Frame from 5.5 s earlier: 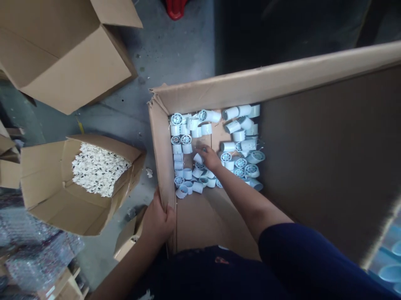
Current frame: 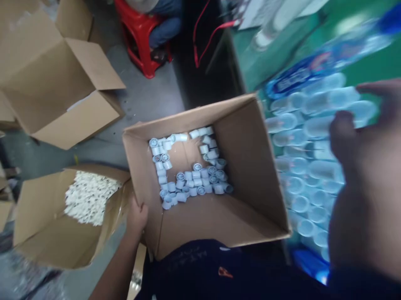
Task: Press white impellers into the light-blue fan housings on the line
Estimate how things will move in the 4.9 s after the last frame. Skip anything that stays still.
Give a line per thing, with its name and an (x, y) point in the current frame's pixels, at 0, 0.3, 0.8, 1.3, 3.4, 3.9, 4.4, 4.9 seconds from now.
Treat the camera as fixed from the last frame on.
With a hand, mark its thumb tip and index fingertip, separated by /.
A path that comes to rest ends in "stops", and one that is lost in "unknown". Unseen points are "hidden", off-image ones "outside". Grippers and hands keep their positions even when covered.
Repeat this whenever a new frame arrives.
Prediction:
large cardboard box of fan housings: (200, 175) (206, 165) (197, 165) (199, 165) (182, 177) (184, 176) (194, 170) (205, 164)
handful of light-blue fan housings: (165, 145) (165, 147) (157, 146) (159, 145) outside (339, 198) hidden hidden
left hand: (143, 204)/(139, 193) (145, 206)/(137, 194) (146, 206)/(139, 197) (146, 205)/(138, 196) (138, 197)/(134, 190) (139, 195)/(136, 188) unknown

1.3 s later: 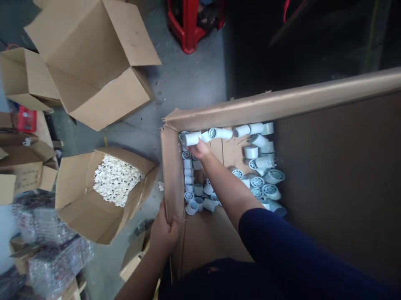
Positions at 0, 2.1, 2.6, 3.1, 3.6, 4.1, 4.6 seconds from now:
large cardboard box of fan housings: (257, 179) (220, 186) (227, 188) (245, 183) (265, 178) (258, 173) (256, 175)
handful of light-blue fan housings: (195, 139) hidden outside hidden hidden hidden hidden
handful of light-blue fan housings: hidden hidden hidden hidden (224, 185) (224, 183) (213, 184)
left hand: (174, 217)/(164, 198) (165, 202)/(159, 190) (168, 204)/(164, 192) unknown

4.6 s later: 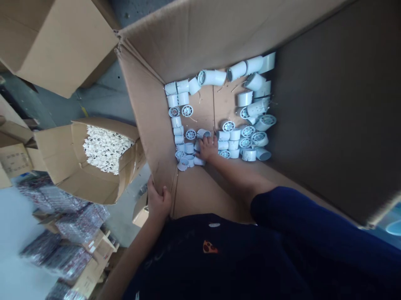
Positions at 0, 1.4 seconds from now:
handful of light-blue fan housings: (202, 140) (191, 148)
right hand: (196, 151)/(199, 140) (189, 147)/(190, 143)

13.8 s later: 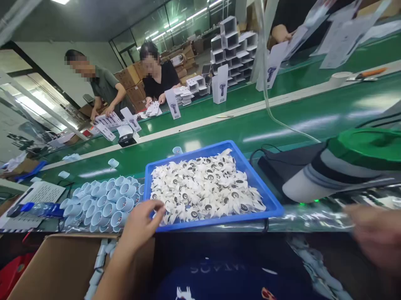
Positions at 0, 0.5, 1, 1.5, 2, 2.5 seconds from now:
light-blue fan housing: (177, 152) (182, 146) (209, 205) (229, 214) (219, 209) (162, 195)
white tapered tool with black and green tape: (348, 167) (314, 164) (283, 162) (254, 160) (280, 151) (280, 175)
left hand: (163, 207)/(165, 209) (186, 148)/(182, 144) (211, 219)/(211, 195) (249, 226)/(229, 216) (231, 232)/(218, 194) (176, 203)/(164, 191)

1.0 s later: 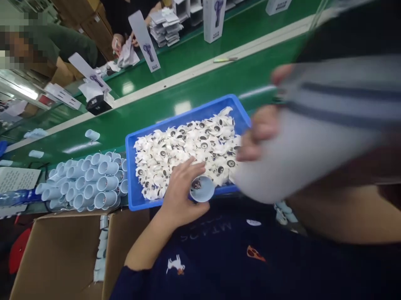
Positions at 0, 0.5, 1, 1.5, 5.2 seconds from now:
light-blue fan housing: (202, 189) (229, 202) (215, 193) (141, 178) (156, 111)
white tapered tool with black and green tape: (330, 118) (282, 119) (334, 97) (307, 140) (322, 93)
left hand: (202, 196)/(203, 172) (248, 205)/(224, 194) (225, 208)/(212, 167) (162, 180)/(148, 168) (203, 189)/(206, 165)

